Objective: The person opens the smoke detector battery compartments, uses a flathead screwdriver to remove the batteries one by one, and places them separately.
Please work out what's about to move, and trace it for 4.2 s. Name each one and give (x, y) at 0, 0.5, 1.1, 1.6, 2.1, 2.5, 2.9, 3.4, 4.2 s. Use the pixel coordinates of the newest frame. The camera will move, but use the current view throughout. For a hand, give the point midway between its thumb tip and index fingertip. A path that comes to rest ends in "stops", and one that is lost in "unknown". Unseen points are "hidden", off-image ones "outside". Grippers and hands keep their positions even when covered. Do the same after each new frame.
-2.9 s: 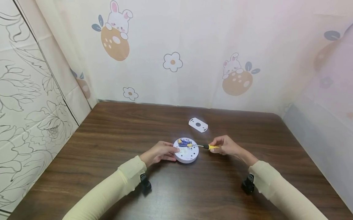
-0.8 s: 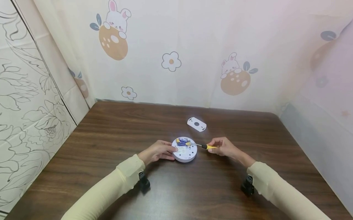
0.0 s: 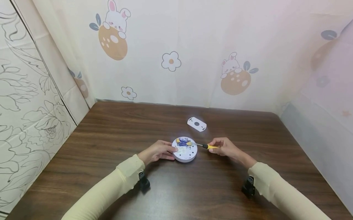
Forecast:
yellow-handled screwdriver: (207, 146) (211, 146) (219, 143) (218, 141) (219, 142) (219, 143) (219, 144) (221, 143) (222, 148)
right hand: (215, 150) (216, 148) (223, 142) (224, 140) (227, 141) (227, 142) (227, 142) (228, 142) (216, 136)

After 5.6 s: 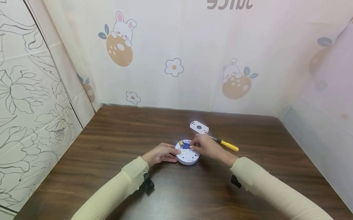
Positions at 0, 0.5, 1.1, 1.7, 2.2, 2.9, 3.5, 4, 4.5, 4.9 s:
blue and yellow battery: (188, 147) (188, 147) (189, 143) (190, 132) (187, 128) (183, 126) stops
right hand: (196, 148) (196, 147) (198, 143) (199, 133) (195, 129) (191, 126) stops

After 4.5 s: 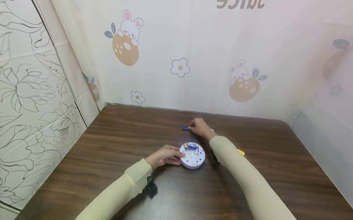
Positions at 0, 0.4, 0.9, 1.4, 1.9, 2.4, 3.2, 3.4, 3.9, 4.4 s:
blue and yellow battery: (190, 147) (190, 147) (190, 147) (190, 147) (190, 147) (191, 147) (191, 146) (190, 144) (192, 135) (188, 131)
right hand: (195, 127) (195, 128) (195, 129) (198, 131) (196, 140) (195, 148) (194, 148) (194, 146) (196, 137) (193, 132)

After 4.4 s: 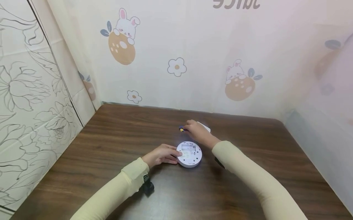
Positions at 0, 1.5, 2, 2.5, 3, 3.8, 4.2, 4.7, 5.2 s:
right hand: (190, 131) (189, 132) (192, 129) (202, 126) (206, 125) (206, 132) stops

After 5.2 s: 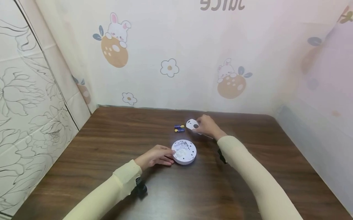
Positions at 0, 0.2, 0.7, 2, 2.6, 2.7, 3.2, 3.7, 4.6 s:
white cover plate: (195, 126) (195, 127) (190, 137) (182, 149) stops
right hand: (200, 129) (200, 129) (195, 139) (188, 151) (187, 152) (187, 152) (187, 152) (187, 152) (195, 154)

